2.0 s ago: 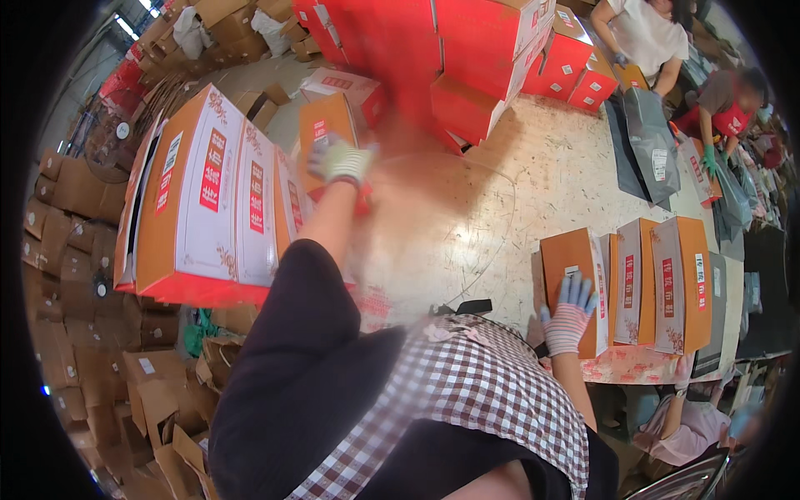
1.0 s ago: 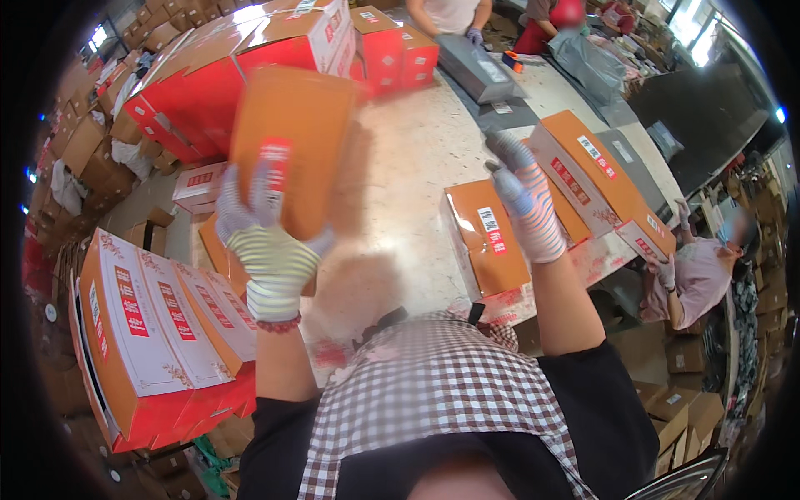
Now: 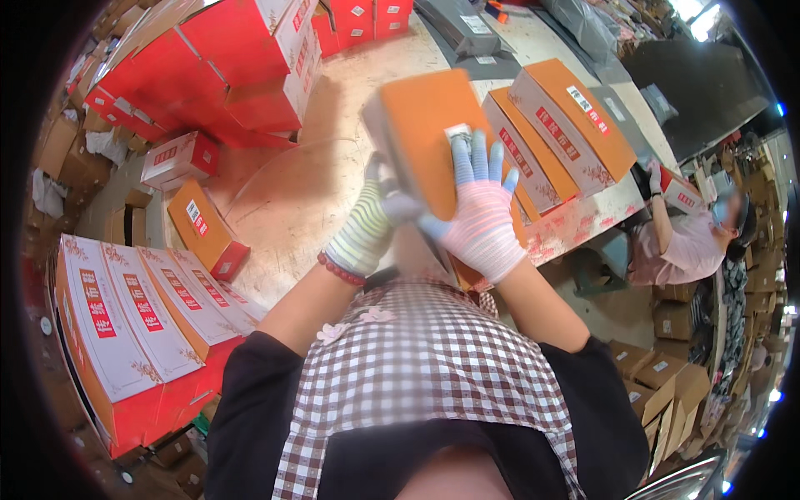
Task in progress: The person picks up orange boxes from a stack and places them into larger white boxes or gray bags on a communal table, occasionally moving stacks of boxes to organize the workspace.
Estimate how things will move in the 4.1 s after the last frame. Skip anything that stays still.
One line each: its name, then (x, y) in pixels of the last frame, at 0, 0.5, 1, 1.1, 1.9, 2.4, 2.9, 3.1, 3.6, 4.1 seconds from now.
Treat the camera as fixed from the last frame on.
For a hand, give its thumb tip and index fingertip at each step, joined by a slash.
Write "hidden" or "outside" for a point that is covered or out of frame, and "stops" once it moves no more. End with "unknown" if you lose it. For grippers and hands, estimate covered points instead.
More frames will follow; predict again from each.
orange shoe box: (431, 156) (477, 165) (530, 139) stops
orange shoe box: (206, 229) (206, 229) (195, 220) (199, 223) (258, 185) (368, 168) (430, 150) (458, 178) stops
orange shoe box: (179, 160) (179, 160) (179, 160) (179, 160) (179, 160) (179, 160) (179, 160) (179, 160) (174, 159) (182, 194)
left hand: (413, 199)/(385, 150) (435, 199)/(423, 167) (212, 202)/(186, 222) (210, 206)/(180, 230) (307, 181)/(254, 199) (367, 194)/(356, 162) (406, 195)/(412, 171) (324, 169)/(324, 173) (201, 144)/(194, 137) (186, 181)/(178, 217)
right hand: (435, 207)/(473, 134) (452, 189)/(460, 136) (457, 217)/(448, 191) (470, 211)/(460, 187) (340, 222)/(345, 181) (399, 202)/(414, 142) (428, 191)/(438, 133) (451, 206)/(468, 166) (458, 215)/(474, 176) (450, 203)/(465, 168)

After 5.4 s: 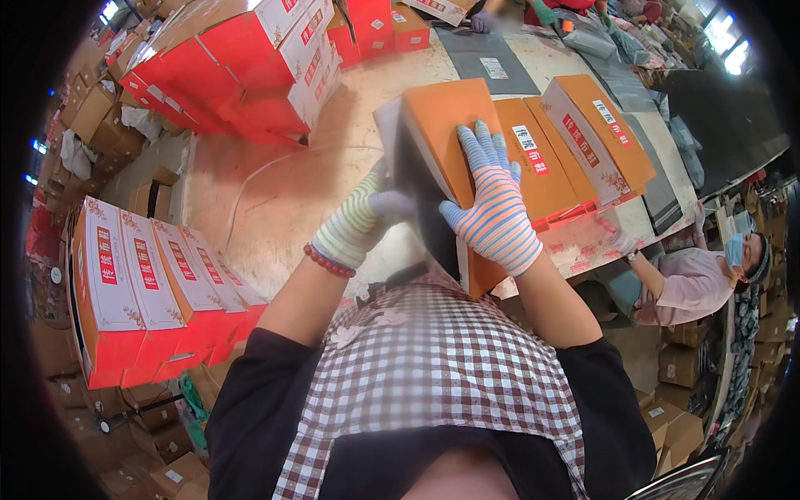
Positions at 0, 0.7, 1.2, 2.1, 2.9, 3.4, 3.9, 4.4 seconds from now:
orange shoe box: (106, 287) (112, 301) (210, 229) (524, 116) hidden hidden hidden hidden
orange shoe box: (148, 281) (148, 281) (148, 281) (148, 281) (152, 269) (223, 224) (423, 141) hidden
orange shoe box: (185, 275) (185, 275) (185, 275) (185, 275) (185, 275) (185, 275) (185, 275) (169, 272)
left hand: (413, 204)/(423, 149) (110, 380)/(107, 372) (152, 274)/(150, 243) (496, 172)/(492, 113) (160, 353)/(166, 342) (202, 259)/(209, 230) (362, 221)/(394, 148) (143, 304)/(94, 315)
right hand: (446, 203)/(464, 130) (167, 269)/(174, 246) (250, 240)/(231, 207) (531, 161)/(550, 94) (185, 254)/(196, 239) (270, 239)/(275, 188) (416, 208)/(436, 116) (431, 141)/(436, 122)

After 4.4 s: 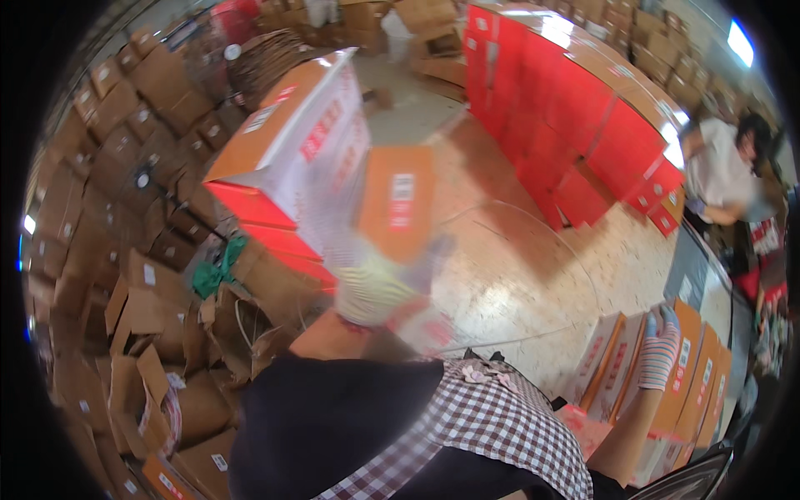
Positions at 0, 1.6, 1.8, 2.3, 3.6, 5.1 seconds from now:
orange shoe box: (398, 200) (668, 362) (668, 362) (668, 362) hidden hidden
orange shoe box: (288, 131) (602, 303) (603, 330) (613, 319) (697, 371) (694, 373)
left hand: (447, 239)/(388, 177) (559, 310)/(572, 282) (569, 326)/(595, 293) (571, 318)/(593, 286) (655, 393)/(664, 384) (347, 266)/(343, 260)
right hand: (645, 322)/(654, 311) (581, 337)/(643, 315) (569, 335)/(632, 308) (599, 337)/(634, 296) (678, 359)/(694, 329) (469, 278)/(481, 255)

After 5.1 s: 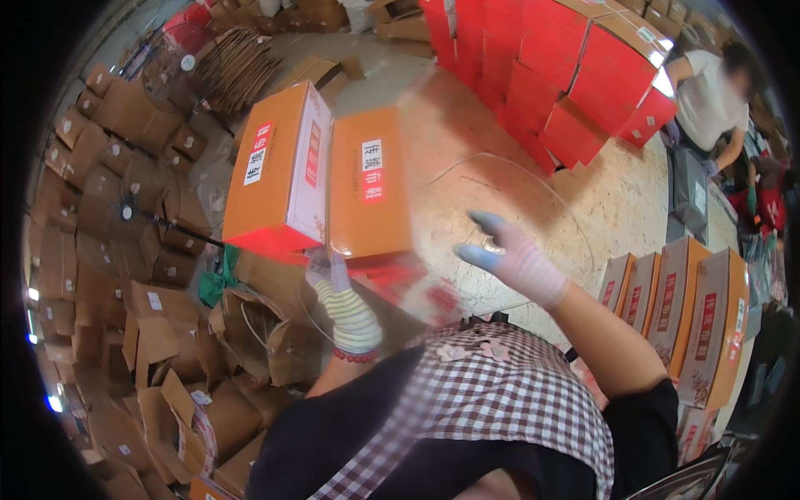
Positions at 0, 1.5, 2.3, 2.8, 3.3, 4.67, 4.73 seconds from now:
orange shoe box: (371, 187) (587, 266) (578, 284) (592, 278) (573, 288) hidden hidden
orange shoe box: hidden (391, 210) (391, 210) (391, 210) (380, 205) (617, 292) (604, 270)
left hand: (334, 257)/(329, 250) (491, 279)/(481, 261) (549, 287)/(545, 259) (555, 296)/(567, 265) (356, 278)/(352, 266) (555, 315)/(575, 280) (549, 314)/(566, 278)
right hand: (464, 248)/(474, 218) (600, 330)/(591, 301) (540, 306)/(590, 274) (564, 293)/(609, 262) (474, 250)/(480, 243) (572, 309)/(611, 277) (573, 303)/(603, 276)

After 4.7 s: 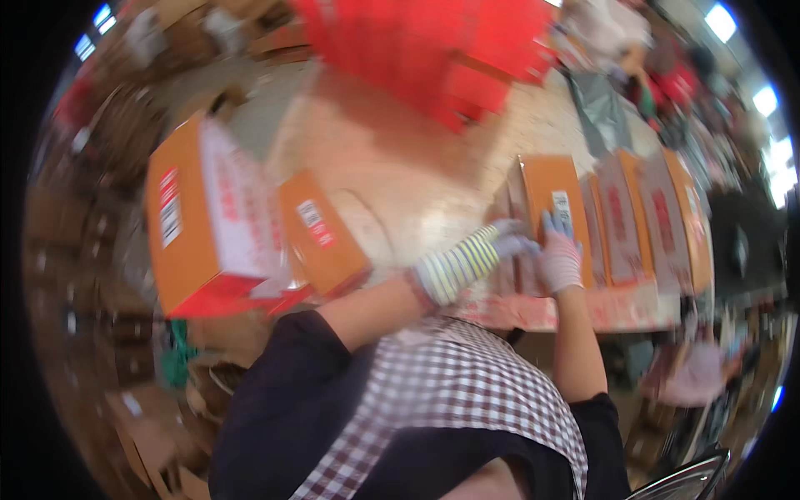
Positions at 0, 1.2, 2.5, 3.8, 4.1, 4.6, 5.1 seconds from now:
orange shoe box: hidden hidden (543, 166) (612, 244) stops
orange shoe box: (548, 206) (581, 206) (600, 212) (637, 234) stops
orange shoe box: (206, 212) (491, 301) (662, 216) (678, 218) stops
orange shoe box: (236, 230) (236, 230) (236, 230) (236, 230) (236, 230) (227, 225) (456, 196)
left hand: (517, 264)/(519, 225) (461, 337)/(496, 232) (524, 192)/(529, 208) (607, 237)/(595, 240) (365, 203)/(320, 185) (255, 260)/(198, 223) (374, 249)/(429, 225)
right hand: (529, 246)/(549, 213) (545, 330)/(529, 263) (541, 245)/(566, 202) (665, 266)/(679, 234) (673, 240)/(686, 226) (473, 254)/(468, 227) (535, 207)/(515, 168)

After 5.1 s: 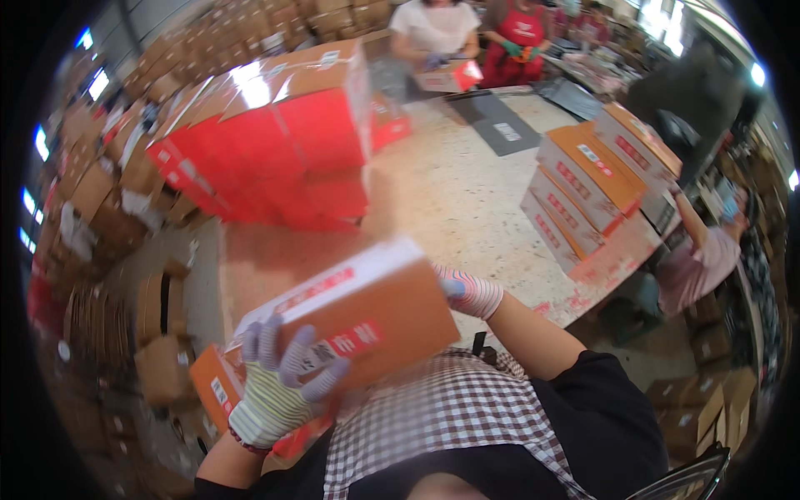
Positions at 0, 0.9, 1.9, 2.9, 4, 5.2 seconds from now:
orange shoe box: (356, 319) (412, 247) (448, 266) (532, 239) stops
orange shoe box: (219, 385) (219, 385) (219, 385) (267, 378) (361, 260) (544, 216)
left hand: (319, 393)/(338, 364) (386, 260)/(388, 242) (427, 290)/(435, 280) (251, 386)/(249, 391) (313, 295)/(317, 273) (421, 290)/(408, 261)
right hand: (424, 288)/(400, 255) (482, 295)/(496, 260) (453, 293)/(455, 231) (423, 328)/(419, 308) (388, 314)/(401, 248) (554, 239)/(564, 205)

